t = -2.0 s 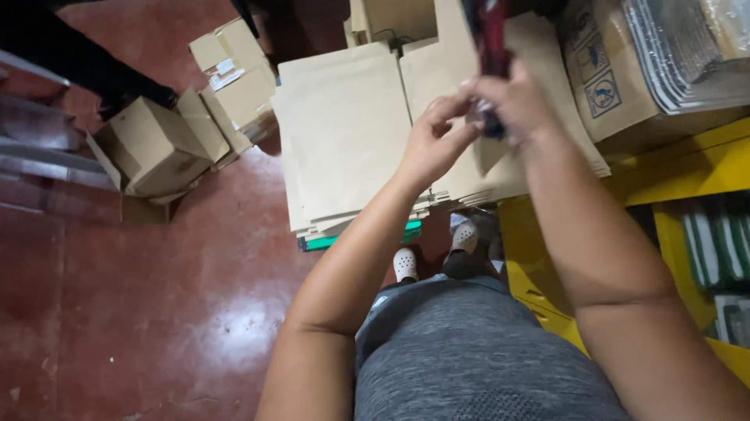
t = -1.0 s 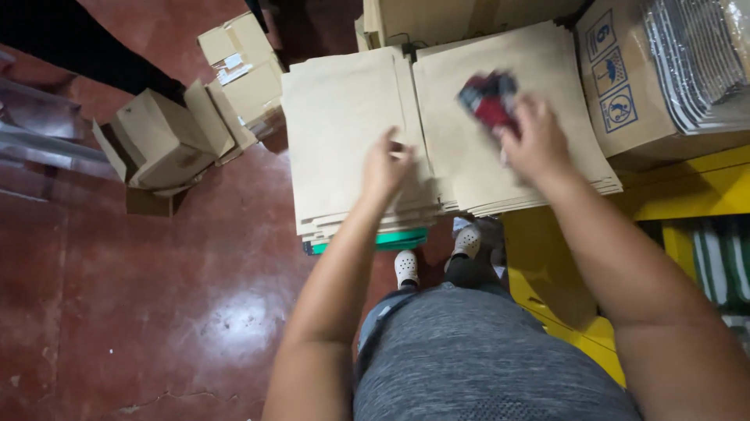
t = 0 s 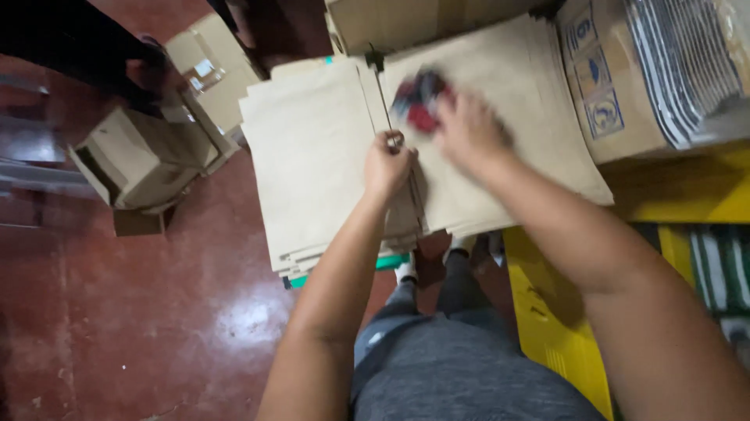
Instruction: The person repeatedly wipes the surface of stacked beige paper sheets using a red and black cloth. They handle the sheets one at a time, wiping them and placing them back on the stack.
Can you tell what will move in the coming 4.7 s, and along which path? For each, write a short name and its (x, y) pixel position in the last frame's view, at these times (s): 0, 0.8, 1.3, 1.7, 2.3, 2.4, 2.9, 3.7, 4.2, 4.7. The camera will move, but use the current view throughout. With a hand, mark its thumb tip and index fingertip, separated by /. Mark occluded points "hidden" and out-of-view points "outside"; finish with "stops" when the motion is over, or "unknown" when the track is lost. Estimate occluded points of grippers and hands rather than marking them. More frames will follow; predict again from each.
red and black plaid cloth: (422, 101) (505, 27) (474, 195) (539, 96) (583, 89) (506, 122) (434, 46) (444, 150) (522, 84) (489, 76)
beige paper sheet: (480, 129) (480, 129) (480, 129) (514, 90) (461, 129) (457, 131) (462, 132) (468, 119) (445, 104) (331, 154)
left hand: (406, 146)/(399, 134) (404, 153)/(398, 139) (407, 143)/(394, 126) (508, 102)/(477, 73) (406, 168)/(392, 153) (414, 168)/(397, 154) (422, 176)/(411, 161) (422, 162)/(414, 151) (382, 139)/(354, 125) (291, 191)/(265, 184)
right hand: (440, 132)/(442, 104) (515, 62)/(519, 32) (505, 210)/(493, 203) (521, 150)/(534, 109) (556, 121)/(580, 119) (487, 155)/(496, 141) (422, 61)/(452, 51) (440, 170)/(447, 154) (505, 94)/(500, 90) (479, 95)/(495, 90)

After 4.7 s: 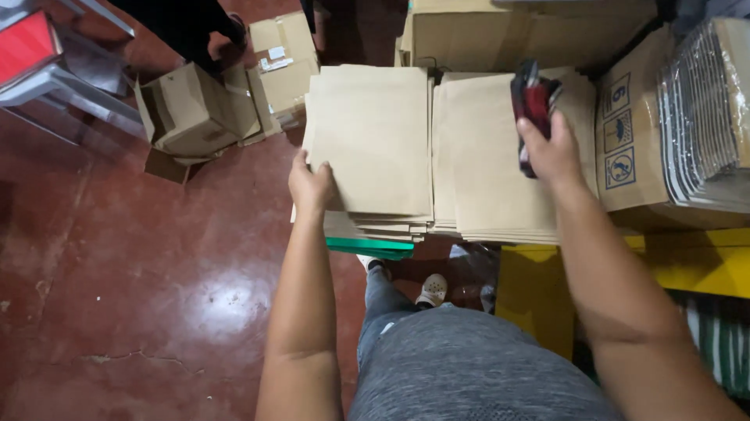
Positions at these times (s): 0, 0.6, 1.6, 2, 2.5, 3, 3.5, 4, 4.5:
red and black plaid cloth: (534, 108) (541, 84) (531, 128) (549, 194) (528, 91) (486, 99) (532, 121) (654, 101) (464, 153)
beige paper sheet: (498, 154) (498, 154) (498, 154) (498, 154) (498, 154) (498, 154) (501, 119) (539, 116) (495, 130)
left hand: (326, 164)/(304, 150) (466, 182)/(443, 167) (451, 173)/(444, 157) (448, 172)/(441, 162) (449, 171)/(442, 162) (450, 170)/(442, 163) (509, 143)/(506, 130) (480, 133)/(464, 130) (444, 171)/(438, 154)
right hand: (521, 121)/(536, 122) (530, 107)/(554, 90) (532, 163)/(544, 138) (555, 230)/(560, 209) (513, 122)/(540, 96) (491, 128)/(496, 113) (523, 116)/(527, 120) (637, 126)/(622, 121) (477, 170)/(473, 147)

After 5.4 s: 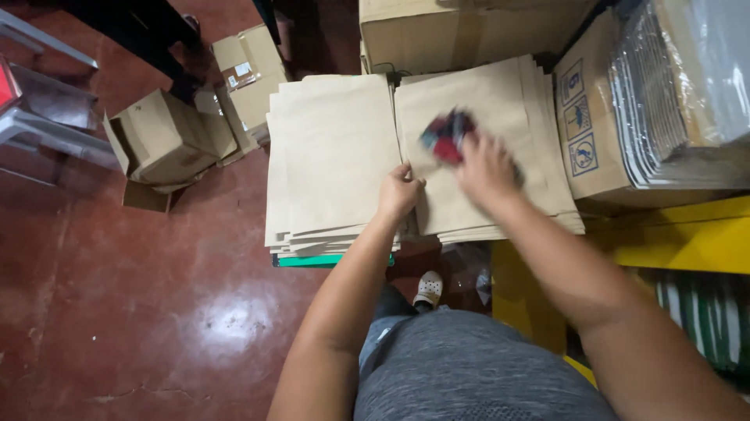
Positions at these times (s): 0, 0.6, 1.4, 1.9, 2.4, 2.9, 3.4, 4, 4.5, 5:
red and black plaid cloth: (449, 137) (512, 120) (506, 87) (522, 101) (450, 90) (456, 153) (511, 187) (621, 161) (504, 127) (465, 82)
beige paper sheet: (466, 146) (499, 105) (334, 153) (327, 160) stops
beige paper sheet: hidden hidden (477, 145) (477, 145) (477, 145) (477, 145) (477, 145) (469, 56) (467, 162) (463, 159)
left hand: (426, 180)/(415, 163) (500, 185)/(488, 121) (299, 183)/(275, 172) (441, 172)/(420, 147) (442, 177)/(425, 166) (434, 168)/(425, 165) (437, 163)/(423, 155) (413, 89)/(421, 83) (465, 223)/(464, 218) (467, 216)/(464, 215)
right hand: (460, 168)/(466, 140) (467, 149)/(492, 136) (496, 104)/(505, 98) (513, 118)/(535, 95) (468, 108)/(465, 91) (472, 180)/(470, 158) (526, 216)/(525, 206) (621, 181)/(625, 162) (511, 151)/(523, 124) (476, 104)/(474, 81)

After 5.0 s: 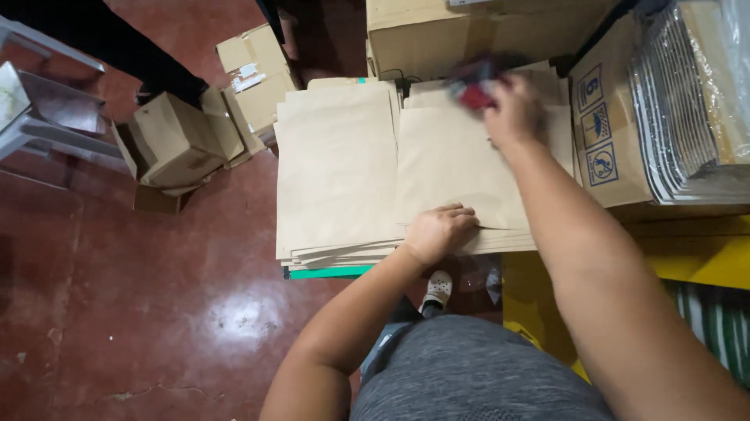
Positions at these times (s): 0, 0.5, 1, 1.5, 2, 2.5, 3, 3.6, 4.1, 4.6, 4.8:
red and black plaid cloth: (477, 84) (509, 161) (699, 137) (435, 150) (522, 118) (522, 81) (487, 83) (531, 201) (591, 202) (663, 176) (730, 161)
beige paper sheet: (475, 167) (471, 166) (442, 110) (332, 112) (342, 169) stops
beige paper sheet: hidden hidden (490, 165) (490, 165) (490, 165) (490, 165) (490, 165) (490, 165) (499, 168) (533, 190) (492, 90)
left hand: (478, 225)/(475, 224) (468, 229)/(468, 222) (348, 133)/(360, 119) (266, 134)/(259, 125) (366, 160)/(363, 143) (456, 198)/(438, 170) (454, 196)/(436, 169) (505, 253)/(487, 221) (476, 256)/(485, 238) (461, 193)/(464, 199) (393, 136)/(400, 109)
right hand: (488, 107)/(486, 83) (525, 190)/(526, 170) (593, 190)/(598, 166) (448, 152)/(426, 149) (515, 136)/(521, 125) (520, 108)/(536, 82) (496, 112)/(506, 86) (542, 234)/(547, 212) (593, 220)/(596, 196) (677, 194)/(646, 183) (744, 197)/outside

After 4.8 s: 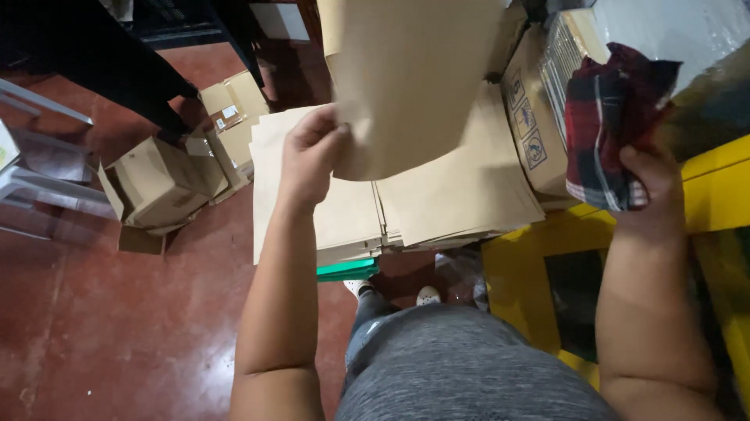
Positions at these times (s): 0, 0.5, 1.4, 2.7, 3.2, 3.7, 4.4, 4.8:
red and black plaid cloth: (612, 126) (414, 154) (438, 113) (487, 128) (465, 99) (381, 132) (476, 194) (520, 189)
beige paper sheet: (410, 82) (431, 171) (432, 170) (307, 176) stops
left hand: (345, 132)/(349, 110) (373, 196)/(368, 189) (378, 196)/(372, 192) (331, 223)/(333, 205) (443, 238)/(445, 207) (444, 251)/(442, 208) (445, 251)/(420, 179) (444, 244)/(445, 235)
right hand: (625, 152)/(626, 107) (424, 183)/(422, 169) (447, 123)/(458, 115) (480, 145)/(492, 135) (472, 115)/(474, 94) (405, 143)/(389, 132) (491, 219)/(488, 195) (528, 218)/(536, 192)

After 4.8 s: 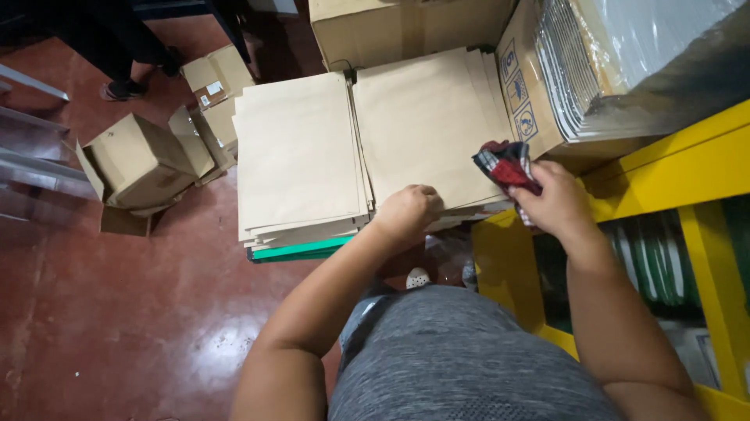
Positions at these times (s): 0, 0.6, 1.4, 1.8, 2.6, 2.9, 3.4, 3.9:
red and black plaid cloth: (507, 166) (618, 101) (400, 94) (359, 147) (480, 78) (495, 86) (463, 99) (413, 79)
beige paper sheet: (422, 131) (399, 65) (420, 150) (435, 148) (335, 62) (291, 106) (300, 152) (300, 152)
left hand: (432, 223)/(433, 214) (345, 116)/(348, 108) (378, 195)/(373, 193) (378, 196)/(372, 195) (266, 142)/(270, 114) (244, 180)/(266, 174) (392, 204)/(398, 192) (436, 215)/(435, 202)
right hand: (515, 195)/(523, 169) (599, 134)/(615, 116) (409, 104)/(410, 85) (379, 154)/(372, 150) (472, 92)/(478, 81) (489, 104)/(493, 82) (455, 126)/(464, 108) (421, 90)/(431, 85)

